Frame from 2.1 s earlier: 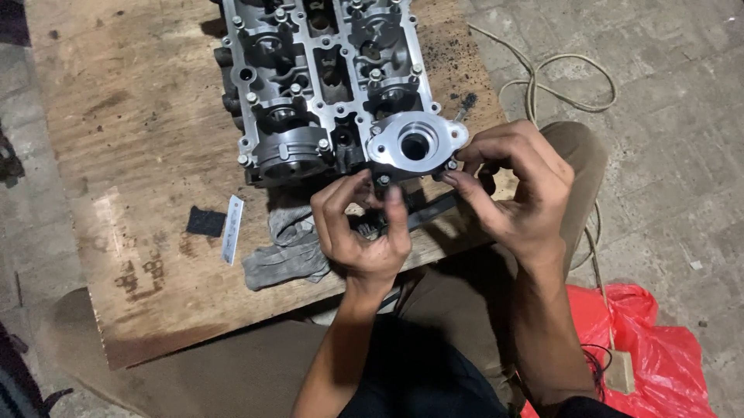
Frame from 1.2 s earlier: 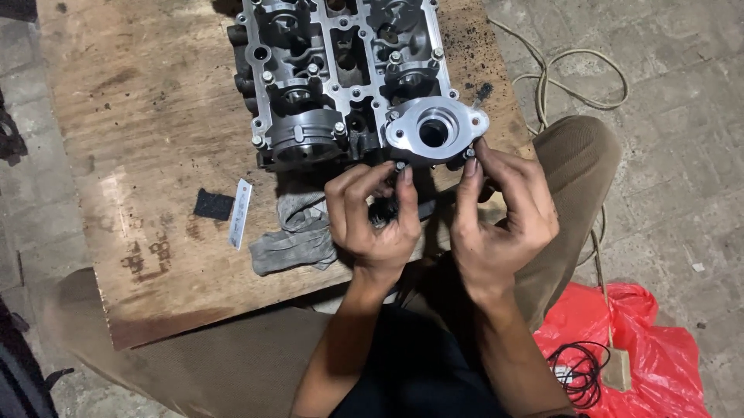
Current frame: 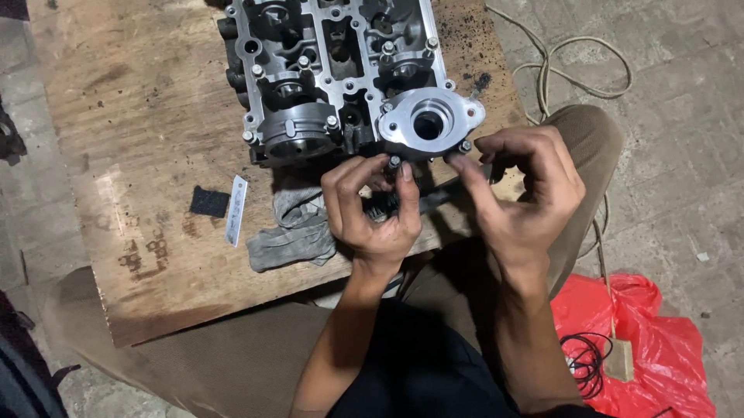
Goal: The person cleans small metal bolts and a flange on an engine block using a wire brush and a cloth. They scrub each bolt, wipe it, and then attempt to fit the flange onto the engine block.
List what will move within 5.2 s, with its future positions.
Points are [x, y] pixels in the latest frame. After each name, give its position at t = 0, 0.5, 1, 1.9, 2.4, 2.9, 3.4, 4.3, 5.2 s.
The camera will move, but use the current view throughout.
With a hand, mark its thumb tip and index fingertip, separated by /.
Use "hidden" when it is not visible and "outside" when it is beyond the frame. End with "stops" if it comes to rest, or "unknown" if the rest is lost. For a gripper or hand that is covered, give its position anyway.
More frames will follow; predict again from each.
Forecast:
right hand: [453, 158]/[487, 144] [459, 152]/[480, 144] [463, 153]/[479, 146] [460, 152]/[485, 140] [462, 149]/[486, 146] [468, 156]/[482, 146] [455, 159]/[488, 146] [458, 162]/[499, 132] [459, 151]/[490, 141]

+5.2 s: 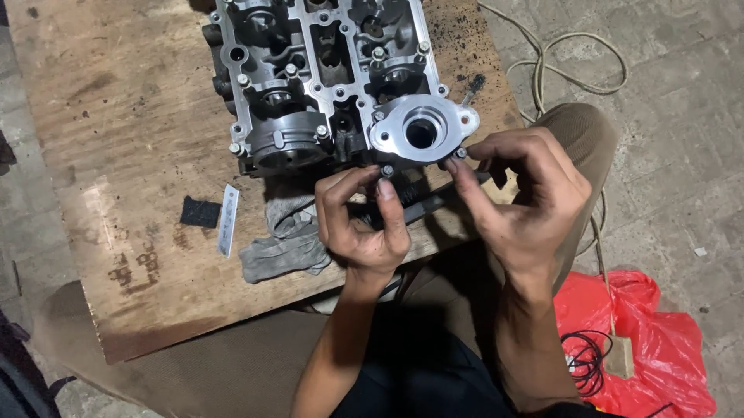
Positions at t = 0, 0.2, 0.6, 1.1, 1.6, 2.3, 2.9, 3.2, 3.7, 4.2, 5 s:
left hand: [386, 186]/[370, 171] [386, 186]/[370, 171] [399, 179]/[369, 168] [381, 186]/[372, 170] [391, 180]/[381, 183] [385, 182]/[376, 178] [385, 183]/[368, 169] [382, 191]/[366, 175] [370, 202]/[360, 180] [357, 201]/[350, 186] [360, 206]/[355, 183]
right hand: [450, 164]/[482, 153] [453, 171]/[477, 145] [446, 166]/[475, 152] [449, 178]/[476, 148] [455, 173]/[479, 148] [454, 174]/[479, 152] [455, 166]/[475, 158] [458, 165]/[476, 146] [457, 165]/[473, 153] [460, 153]/[462, 160] [472, 171]/[480, 156]

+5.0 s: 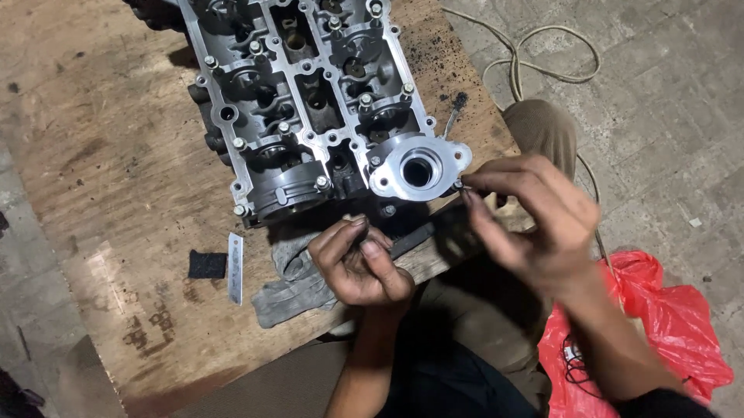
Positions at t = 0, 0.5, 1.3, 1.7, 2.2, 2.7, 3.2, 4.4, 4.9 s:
left hand: [364, 242]/[355, 220] [364, 236]/[354, 217] [363, 238]/[353, 219] [363, 238]/[353, 219] [365, 236]/[357, 216] [374, 228]/[380, 217] [374, 229]/[377, 217] stops
right hand: [468, 196]/[474, 182] [472, 193]/[472, 170] [464, 187]/[471, 181] [472, 188]/[476, 171] [461, 184]/[476, 183] [470, 188]/[473, 164] [466, 183]/[475, 167] [462, 191]/[472, 173] [472, 186]/[478, 163]

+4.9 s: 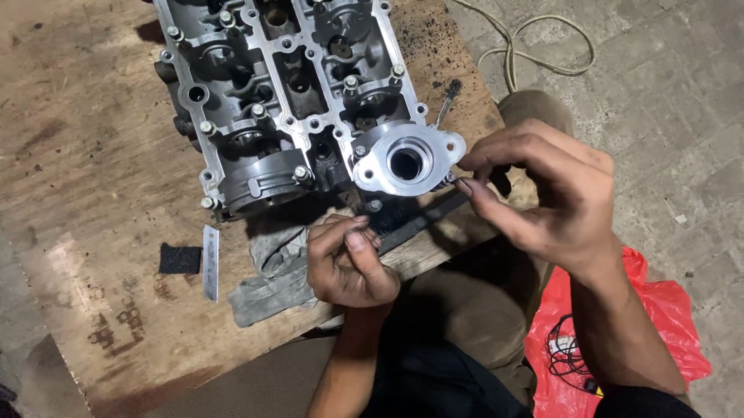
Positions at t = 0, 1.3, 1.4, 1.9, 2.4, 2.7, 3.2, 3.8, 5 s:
left hand: [353, 232]/[359, 222] [352, 233]/[356, 223] [355, 233]/[357, 221] [382, 209]/[357, 208] [381, 214]/[351, 212] [381, 210]/[351, 208] [373, 215]/[357, 207] [381, 217]/[351, 200] [381, 208]/[354, 208]
right hand: [463, 185]/[471, 161] [460, 189]/[466, 177] [460, 190]/[468, 176] [450, 186]/[469, 177] [452, 192]/[466, 175] [450, 193]/[463, 173] [442, 199]/[461, 191] [447, 194]/[468, 202] [445, 191]/[465, 182]

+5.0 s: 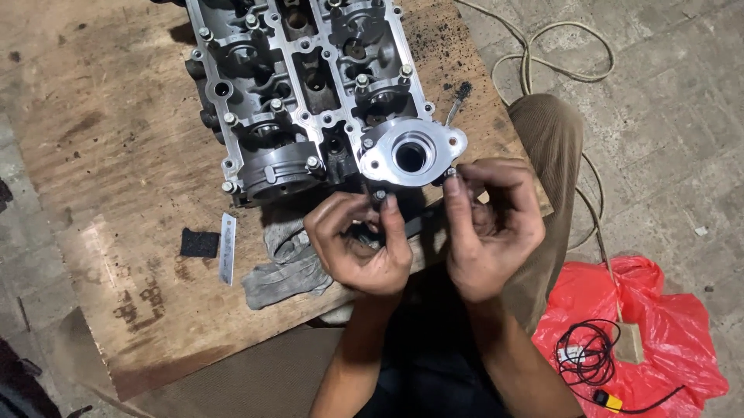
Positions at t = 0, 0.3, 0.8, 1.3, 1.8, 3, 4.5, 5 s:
left hand: [386, 199]/[361, 198] [377, 202]/[366, 193] [380, 192]/[361, 194] [383, 197]/[356, 195] [380, 192]/[369, 194] [380, 205]/[367, 199] [357, 201]/[351, 196] [367, 210]/[358, 201]
right hand: [448, 184]/[467, 175] [444, 176]/[457, 168] [444, 166]/[454, 166] [442, 166]/[454, 173] [446, 164]/[456, 167] [453, 179]/[463, 169] [452, 178]/[456, 168] [452, 176]/[456, 168]

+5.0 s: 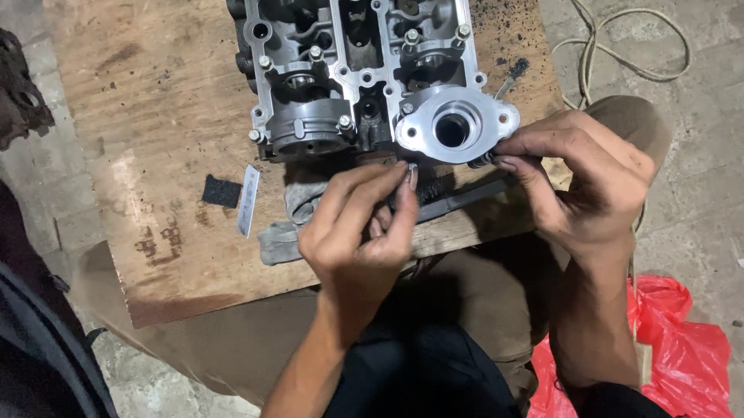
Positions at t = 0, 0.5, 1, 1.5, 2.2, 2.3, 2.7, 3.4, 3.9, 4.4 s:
small hex-head flange bolt: [407, 108] [407, 108] [407, 108] [407, 108] [411, 109] [411, 101] [411, 93] [404, 95] [403, 98] [405, 102]
left hand: [405, 180]/[398, 168] [388, 169]/[380, 162] [406, 185]/[399, 174] [385, 128]/[383, 101] [393, 118]/[421, 94] [390, 114]/[405, 90] [383, 145]/[412, 86] [401, 156]/[396, 105] [396, 148]/[395, 95] [373, 155]/[382, 110]
right hand: [501, 157]/[508, 148] [499, 157]/[513, 151] [499, 163]/[509, 154] [527, 93]/[539, 74] [499, 114]/[486, 103] [495, 111]/[492, 97] [493, 103]/[486, 97] [494, 104]/[503, 92] [498, 102]/[493, 92] [494, 112]/[492, 101]

